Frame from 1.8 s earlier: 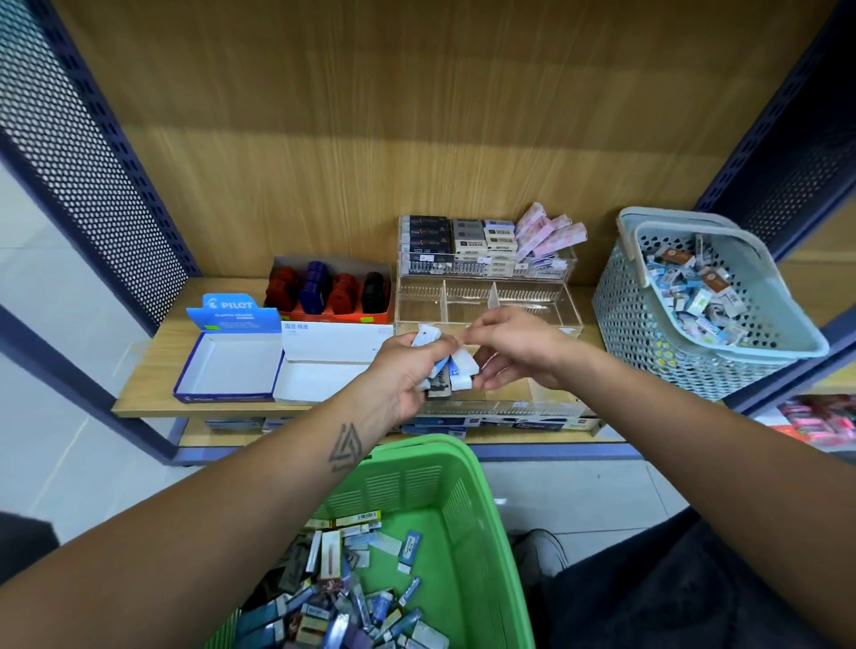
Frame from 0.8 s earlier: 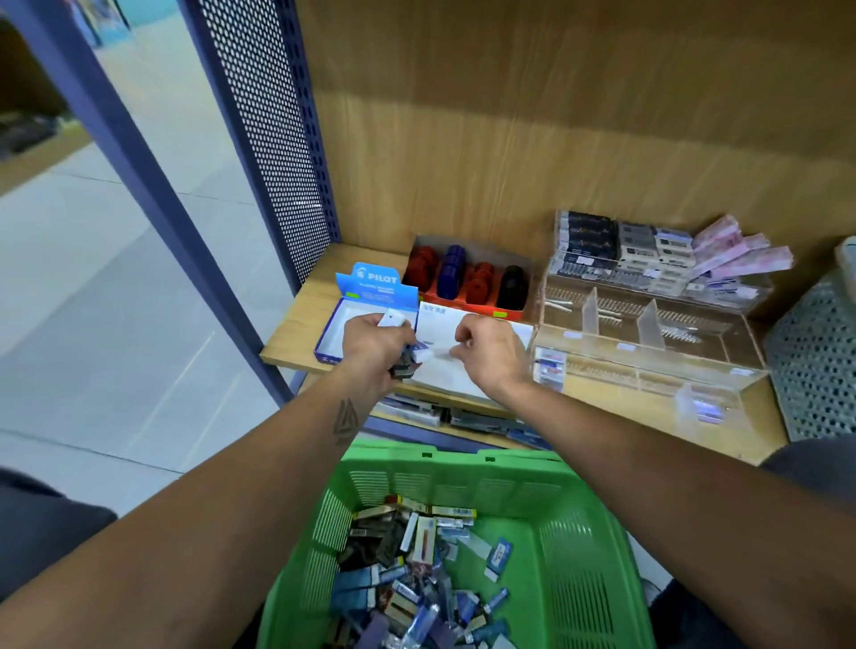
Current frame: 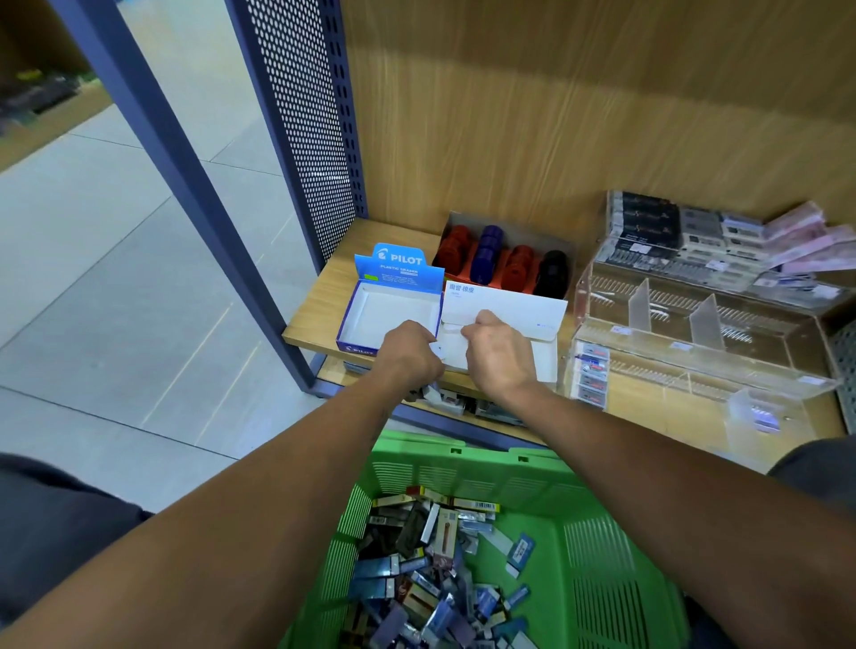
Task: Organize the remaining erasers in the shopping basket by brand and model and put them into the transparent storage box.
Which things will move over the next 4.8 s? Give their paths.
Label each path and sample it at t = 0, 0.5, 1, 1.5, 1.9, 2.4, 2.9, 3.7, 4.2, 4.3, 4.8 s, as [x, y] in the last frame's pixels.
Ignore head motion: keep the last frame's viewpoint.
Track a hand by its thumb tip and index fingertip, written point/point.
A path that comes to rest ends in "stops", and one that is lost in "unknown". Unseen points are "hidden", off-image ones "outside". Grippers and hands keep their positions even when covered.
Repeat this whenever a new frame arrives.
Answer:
white cardboard display box: [506, 335] [504, 342] [502, 343] [531, 347] stops
blue eraser with black band: hidden hidden hidden [484, 343] [534, 336] [706, 385] [709, 412] stops
small blue and white eraser: hidden hidden hidden hidden hidden hidden [621, 398] [643, 404] [643, 391] [651, 373] [624, 385]
white and lilac eraser: [436, 349] [435, 348] [433, 319] [451, 308] [484, 307] [600, 340] [609, 356] [619, 368] [604, 353] [592, 348] [575, 358]
grey sleeved eraser: hidden hidden hidden [461, 355] [490, 359] hidden hidden [620, 420] [600, 401] [590, 393] [580, 389]
small blue and white eraser: hidden hidden hidden hidden hidden hidden hidden [597, 407] [580, 396] [567, 393] [556, 382]
left hand: [435, 369]/[433, 357] [431, 369]/[430, 356] [436, 349]/[445, 336] [481, 340]/[482, 313] [518, 340]/[515, 320] [643, 362]/[628, 360] [660, 383]/[626, 369] [642, 403]/[642, 388] [636, 373]/[618, 371] [624, 365]/[589, 353] [581, 361]/[593, 370]
right hand: [486, 351]/[472, 349] [469, 361]/[458, 336] [508, 391]/[508, 386] [497, 359]/[489, 341] [545, 364]/[536, 329] [718, 398]/[716, 378] [762, 414]/[733, 408] [686, 388]/[668, 371] [647, 403]/[647, 380] [652, 393]/[667, 378] [653, 395]/[633, 388]

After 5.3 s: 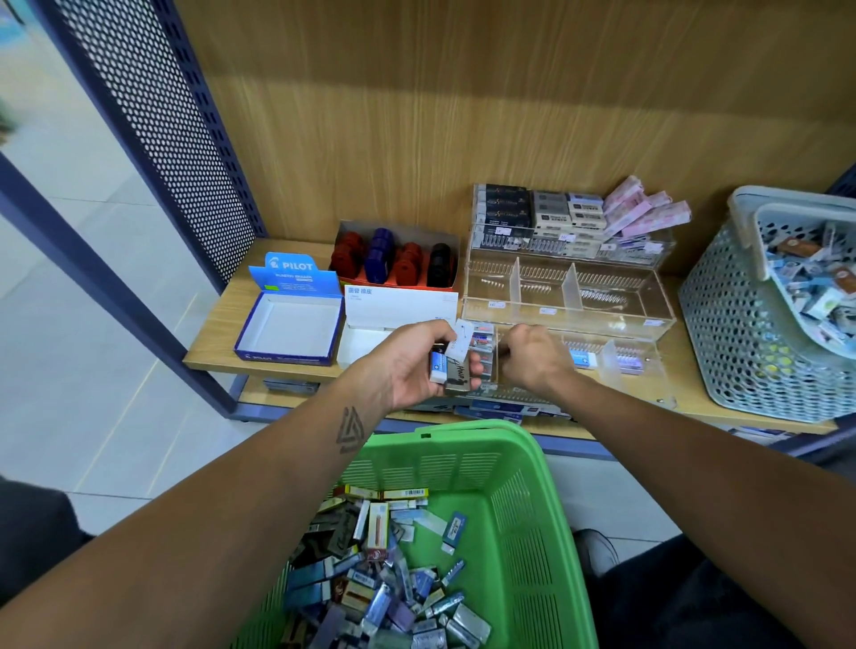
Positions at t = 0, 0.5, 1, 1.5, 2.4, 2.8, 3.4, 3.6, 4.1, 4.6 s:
white and lilac eraser: [460, 340] [478, 331] [447, 319] [468, 311] hidden hidden hidden hidden hidden hidden
grey sleeved eraser: [457, 371] [455, 376] [413, 348] [432, 347] [533, 374] [533, 366] [510, 311] [506, 281] hidden hidden
small blue and white eraser: [439, 365] [437, 375] [396, 352] [414, 352] [510, 379] [504, 375] hidden hidden hidden hidden
left hand: [456, 345]/[473, 351] [479, 356]/[474, 344] [430, 324]/[434, 322] [450, 321]/[453, 318] [528, 373]/[544, 360] [528, 367]/[532, 345] [489, 316]/[491, 301] [460, 287]/[467, 281] stops
right hand: [519, 356]/[511, 352] [479, 364]/[478, 325] [461, 322]/[443, 319] [475, 339]/[476, 310] [663, 367]/[643, 354] [647, 360]/[626, 348] [511, 325]/[514, 311] [516, 294]/[513, 276] [514, 275]/[499, 276] [506, 273]/[491, 270]

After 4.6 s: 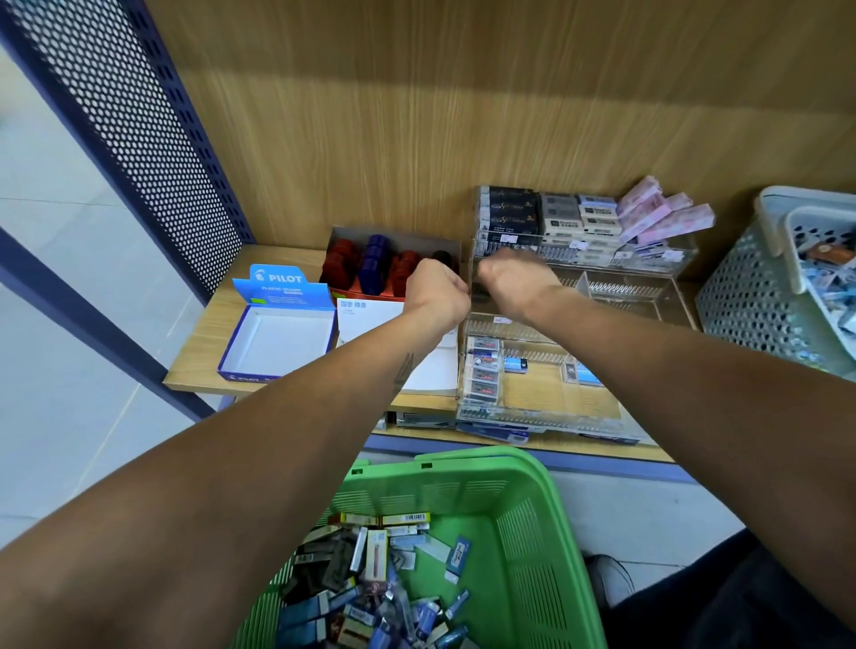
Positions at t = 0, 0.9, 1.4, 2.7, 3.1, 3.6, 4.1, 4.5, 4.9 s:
small blue and white eraser: hidden [482, 334] [514, 337] [514, 377] stops
yellow and red eraser: hidden hidden hidden [374, 559] [374, 559] [375, 554] [374, 555] [398, 561] [420, 551]
yellow and red eraser: hidden hidden hidden hidden hidden hidden hidden [359, 533] [367, 516]
bunch of grey erasers: hidden hidden hidden hidden hidden hidden hidden [353, 593] [370, 575]
left hand: [464, 303]/[470, 297] [481, 329]/[494, 299] [507, 352]/[496, 335] [382, 539]/[385, 545] [342, 564]/[340, 557] [352, 563]/[323, 530] [358, 584]/[331, 550] [374, 597]/[365, 576] [392, 580]/[383, 564]
right hand: [512, 285]/[495, 281] [485, 360]/[491, 329] [530, 359]/[530, 335] [463, 533]/[459, 537] [389, 567]/[401, 564] [370, 562]/[391, 564] [361, 576]/[381, 559] [388, 587]/[400, 553] [404, 572]/[404, 548]

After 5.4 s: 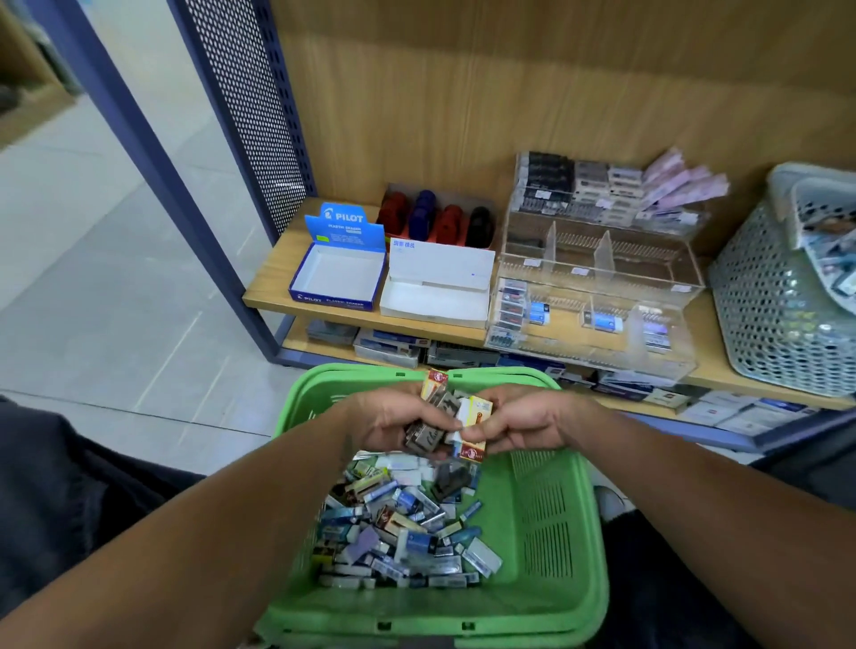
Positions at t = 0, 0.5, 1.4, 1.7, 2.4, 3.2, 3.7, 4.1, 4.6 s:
yellow and red eraser: [473, 428] [526, 280] [580, 238] [572, 256] hidden hidden [582, 245] stops
light blue sleeved eraser: hidden [494, 290] [512, 231] [519, 243] [521, 254] [578, 255] [613, 300] [597, 286] [573, 289]
yellow and red eraser: [433, 387] [446, 239] [466, 202] [477, 208] [479, 217] [485, 223] [512, 252] stops
bunch of grey erasers: [431, 427] [457, 282] [485, 238] [489, 247] [493, 254] [497, 264] [518, 292] stops
left hand: [461, 431]/[459, 413] [488, 282]/[482, 270] [516, 234]/[496, 221] [524, 243]/[504, 228] [525, 255]/[504, 238] [527, 268]/[506, 250] [547, 303]/[529, 286] [546, 303]/[526, 285] [549, 298]/[536, 295]
right hand: [468, 437]/[455, 416] [511, 297]/[510, 275] [586, 237]/[581, 225] [587, 251]/[575, 245] [557, 222]/[547, 225] [574, 277]/[569, 259] [615, 308]/[613, 292] [610, 282]/[600, 285] [594, 307]/[583, 284]

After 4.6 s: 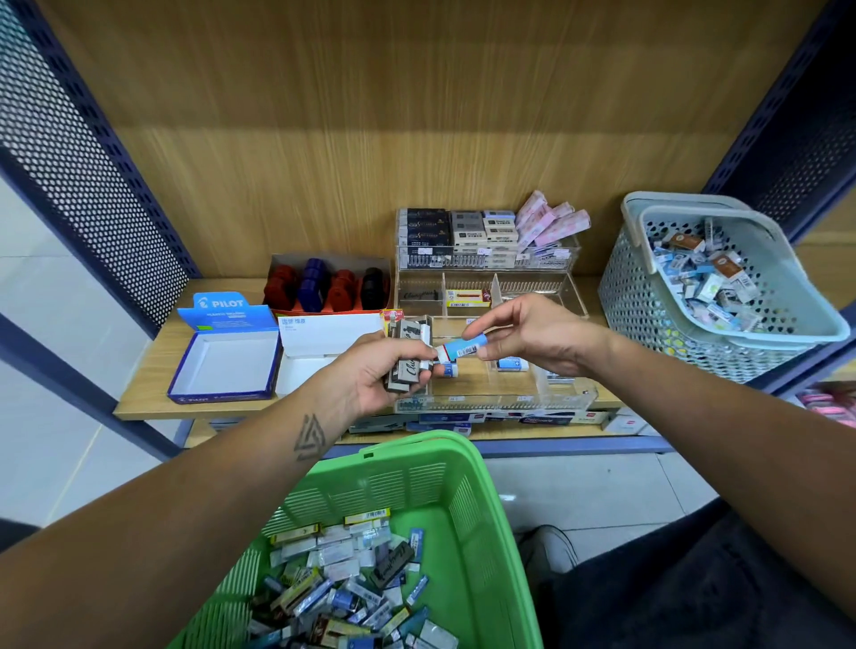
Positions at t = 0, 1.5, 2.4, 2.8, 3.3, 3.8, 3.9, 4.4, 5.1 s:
light blue sleeved eraser: [461, 348] [455, 345] [520, 362] [506, 360] [503, 362] [508, 364] [509, 356] [513, 340] [537, 300]
yellow and red eraser: [392, 321] [379, 318] [380, 319] [367, 317] [384, 326] [372, 326] [369, 324] [390, 326] [404, 319]
bunch of grey erasers: [407, 359] [399, 351] [398, 353] [387, 351] [400, 363] [388, 362] [385, 361] [404, 362] [415, 358]
left hand: [438, 363]/[431, 357] [427, 352]/[421, 347] [426, 354]/[414, 347] [414, 351]/[401, 343] [428, 365]/[413, 350] [417, 363]/[404, 354] [416, 362]/[403, 353] [433, 366]/[426, 358] [444, 359]/[435, 348]
right hand: [483, 364]/[470, 341] [466, 361]/[459, 342] [544, 362]/[530, 352] [537, 364]/[520, 355] [517, 366]/[514, 348] [515, 374]/[512, 358] [518, 362]/[517, 350] [516, 355]/[517, 339] [551, 301]/[541, 292]

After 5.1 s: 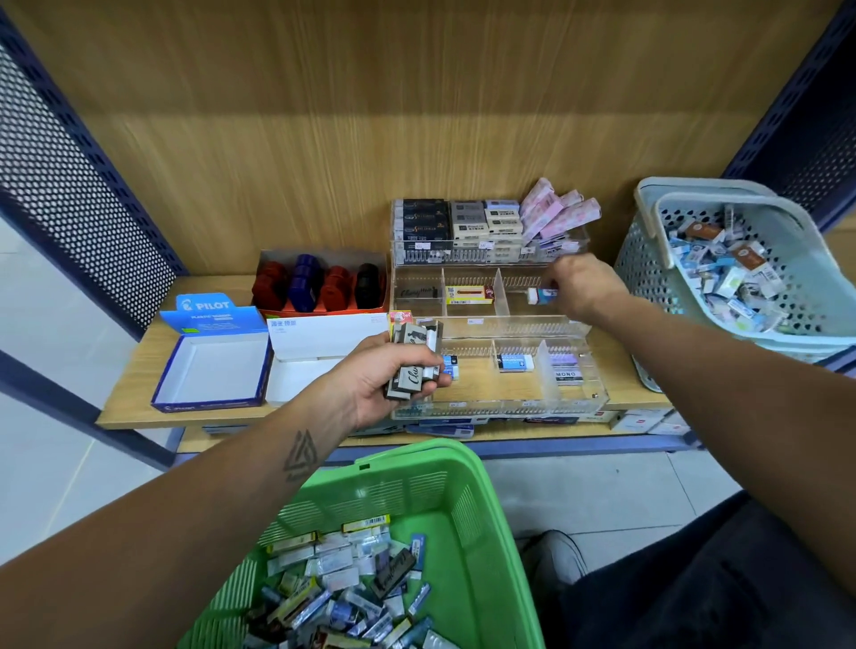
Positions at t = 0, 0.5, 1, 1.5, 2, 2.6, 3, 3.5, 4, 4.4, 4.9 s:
grey sleeved eraser: hidden hidden [414, 334] [408, 334] [445, 259] [409, 307] [408, 299] [410, 302] stops
yellow and red eraser: [400, 322] [403, 328] [380, 316] [345, 316] [325, 298] [321, 306] [331, 307] [395, 314] [467, 267] [461, 294] [455, 296]
bunch of grey erasers: [412, 364] [413, 367] [392, 357] [366, 354] [354, 332] [344, 344] [346, 350] [366, 361] [373, 326] [371, 338] [364, 347]
left hand: [443, 366]/[433, 352] [443, 371]/[435, 353] [423, 355]/[424, 348] [397, 349]/[404, 344] [381, 322]/[368, 313] [371, 334]/[363, 324] [373, 347]/[374, 335] [393, 360]/[401, 336] [397, 319]/[396, 307] [394, 327]/[396, 319] [392, 332]/[397, 328]
right hand: [558, 297]/[547, 288] [551, 300]/[543, 298] [444, 289]/[431, 284] [424, 340]/[413, 311] [459, 272]/[464, 251] [432, 297]/[423, 289] [415, 303]/[416, 292] [404, 305]/[396, 292] [480, 274]/[488, 255] [484, 298]/[478, 290] [462, 292]/[458, 287]

